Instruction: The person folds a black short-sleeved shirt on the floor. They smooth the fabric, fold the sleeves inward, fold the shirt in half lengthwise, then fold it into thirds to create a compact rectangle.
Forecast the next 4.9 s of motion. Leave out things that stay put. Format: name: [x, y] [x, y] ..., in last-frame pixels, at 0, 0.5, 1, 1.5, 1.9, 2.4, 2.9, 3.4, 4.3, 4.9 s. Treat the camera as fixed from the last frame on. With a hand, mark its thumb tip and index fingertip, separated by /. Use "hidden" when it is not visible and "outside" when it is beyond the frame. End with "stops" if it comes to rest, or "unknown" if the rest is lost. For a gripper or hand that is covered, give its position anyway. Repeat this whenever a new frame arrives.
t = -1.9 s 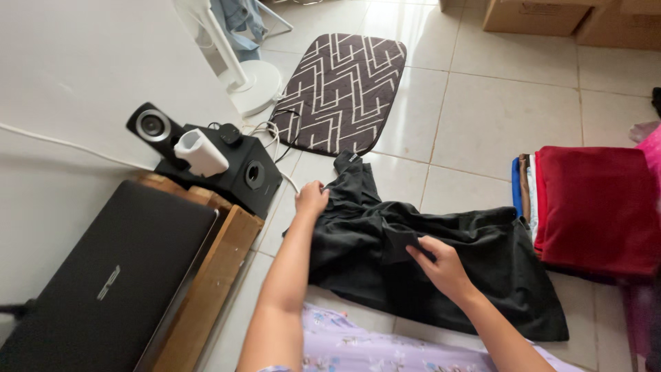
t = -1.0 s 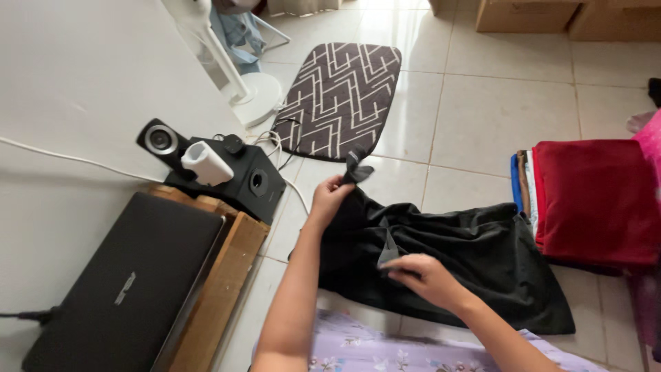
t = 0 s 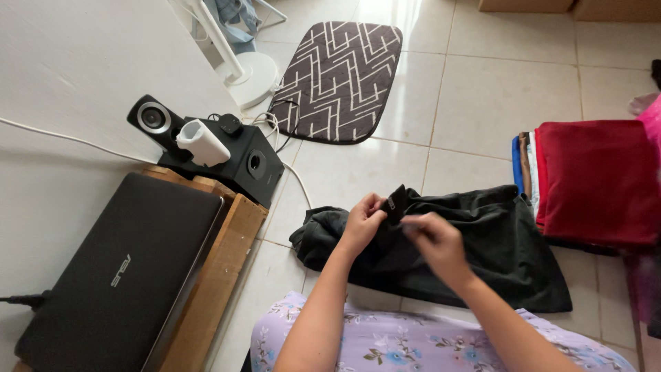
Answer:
black short-sleeved shirt: [460, 238] [430, 248] [426, 251] [420, 255] [422, 247] [427, 236] [434, 244] [438, 240] stops
left hand: [385, 214]/[380, 211] [381, 210]/[389, 196] [402, 223]/[412, 214] [406, 230]/[412, 220] [363, 208]/[359, 205] [330, 200]/[323, 197] [350, 212]/[340, 206] [360, 216]/[344, 213] [361, 234]/[375, 210] [370, 210]/[365, 202]
right hand: [408, 231]/[406, 223] [380, 309]/[368, 304] [424, 220]/[423, 214] [418, 223]/[418, 213] [468, 199]/[477, 193] [530, 178]/[536, 178] [492, 187]/[497, 184] [485, 188]/[489, 185] [478, 190]/[482, 185] [493, 185]/[500, 182]

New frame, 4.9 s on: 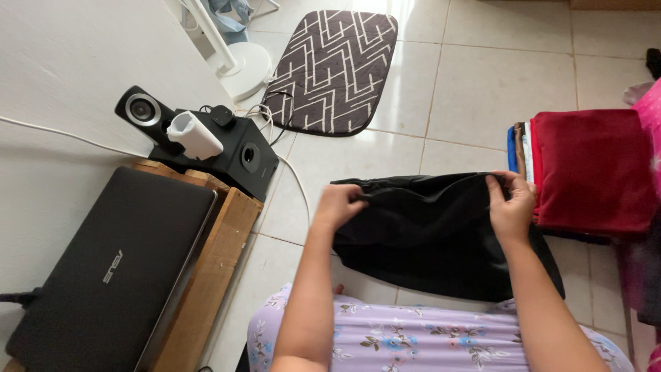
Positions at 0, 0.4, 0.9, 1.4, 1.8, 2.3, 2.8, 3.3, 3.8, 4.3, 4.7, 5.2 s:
black short-sleeved shirt: [434, 229] [433, 235] [433, 237] [433, 238] [438, 236] [440, 234] [433, 234] [433, 231] [434, 235] [434, 247] [434, 244] [427, 232]
left hand: [367, 205]/[361, 197] [373, 221]/[367, 195] [402, 225]/[398, 202] [407, 231]/[398, 215] [391, 224]/[388, 207] [388, 207]/[385, 199] [372, 197]/[369, 192] [369, 195]/[364, 190] [358, 215]/[354, 207] [428, 230]/[427, 195] [408, 196]/[405, 188] [353, 163]/[350, 159]
right hand: [489, 178]/[495, 174] [472, 185]/[476, 178] [449, 202]/[452, 194] [465, 194]/[472, 187] [494, 180]/[499, 177] [506, 175]/[510, 172] [487, 178]/[493, 175] [487, 175]/[492, 171] [469, 181]/[473, 174] [433, 204]/[436, 195] [431, 221]/[433, 211] [446, 197]/[448, 185]

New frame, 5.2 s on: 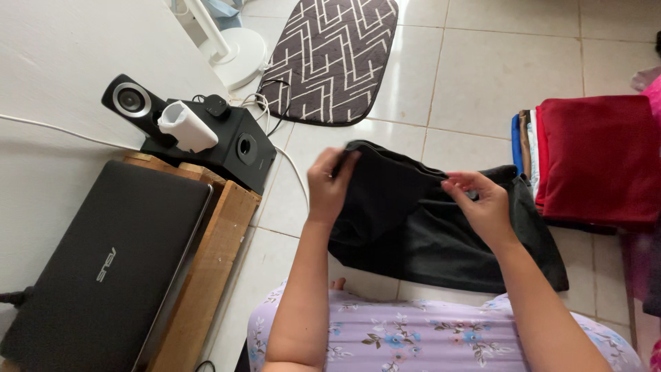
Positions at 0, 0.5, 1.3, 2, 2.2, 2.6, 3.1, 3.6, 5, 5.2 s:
black short-sleeved shirt: [429, 225] [412, 223] [397, 226] [393, 224] [392, 226] [389, 226] [388, 223] [389, 223] [431, 212] [449, 207]
left hand: [354, 156]/[351, 151] [298, 144]/[300, 145] [212, 155]/[222, 153] [218, 157]/[224, 155] [222, 155]/[230, 154] [218, 155]/[225, 152] [212, 157]/[220, 155] [202, 166]/[207, 159] [224, 148]/[219, 142] [226, 148]/[223, 141]
right hand: [448, 189]/[450, 177] [426, 216]/[425, 209] [435, 222]/[437, 208] [497, 191]/[528, 173] [494, 191]/[521, 178] [497, 185]/[515, 181] [499, 187]/[507, 181] [498, 183]/[493, 180] [654, 209]/[652, 198] outside

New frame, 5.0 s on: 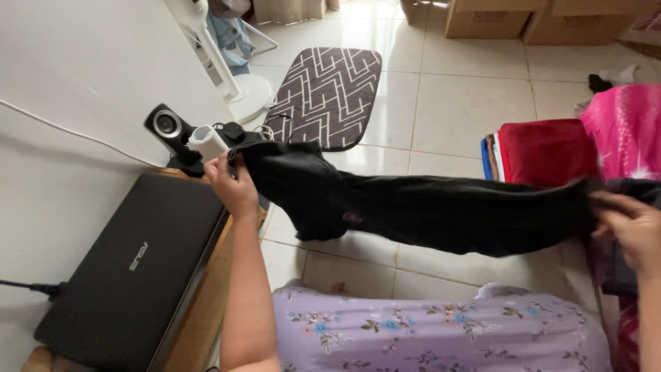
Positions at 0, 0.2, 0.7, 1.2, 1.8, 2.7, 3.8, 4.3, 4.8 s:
black short-sleeved shirt: [413, 209] [427, 204] [427, 206] [423, 189] [442, 151] [415, 219] [423, 224] [412, 223] [412, 220]
left hand: [239, 154]/[235, 149] [241, 153]/[239, 148] [238, 142]/[239, 140] [225, 136]/[239, 126] [239, 100]/[251, 93] [264, 202]/[275, 206] [383, 258]/[392, 235] stops
right hand: [598, 206]/[595, 196] [631, 207]/[629, 195] [638, 210]/[645, 205] [656, 232]/[655, 227] [650, 216]/[648, 211] [545, 329]/[532, 321] [539, 253]/[546, 243] [522, 271]/[529, 289] [537, 247]/[530, 251]

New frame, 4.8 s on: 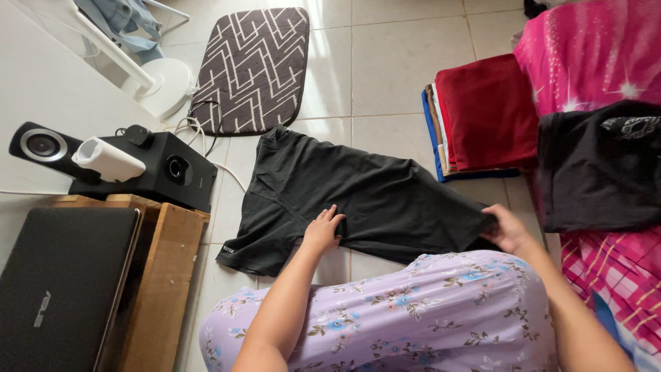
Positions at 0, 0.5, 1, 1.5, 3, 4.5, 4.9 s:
black short-sleeved shirt: [362, 198] [371, 201] [372, 201] [376, 202] [376, 205] [380, 211] [393, 208]
left hand: [337, 239]/[343, 215] [337, 240]/[343, 215] [338, 241]/[343, 215] [339, 238]/[337, 213] [258, 232]/[250, 233] [287, 229]/[280, 240] [278, 193]/[254, 194]
right hand: [486, 205]/[480, 210] [493, 195]/[497, 203] [485, 227]/[534, 224] [490, 256]/[522, 247] [320, 238]/[322, 228] [330, 237]/[329, 233] [343, 245]/[344, 233]

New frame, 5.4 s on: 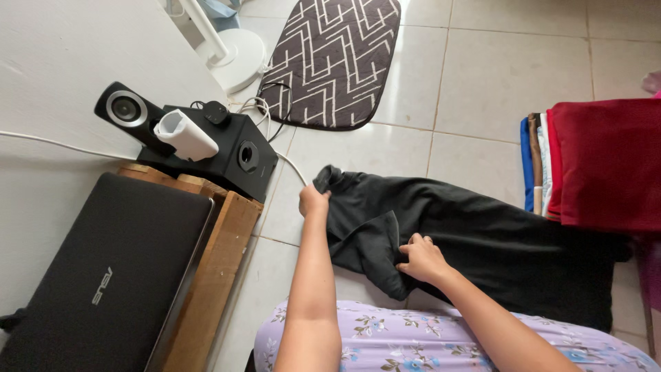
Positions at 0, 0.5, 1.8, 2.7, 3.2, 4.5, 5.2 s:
black short-sleeved shirt: [465, 240] [454, 235] [453, 236] [456, 228] [456, 228] [429, 232] [403, 212]
left hand: [329, 192]/[316, 190] [321, 187]/[294, 179] [336, 186]/[334, 182] [403, 295]/[397, 256] [404, 292]/[388, 266] [331, 213]/[314, 218] [329, 182]/[325, 175]
right hand: [400, 268]/[402, 251] [399, 271]/[401, 255] [390, 230]/[383, 211] [419, 229]/[420, 228] [415, 229]/[417, 231] [517, 236]/[567, 258] [482, 174]/[498, 157]

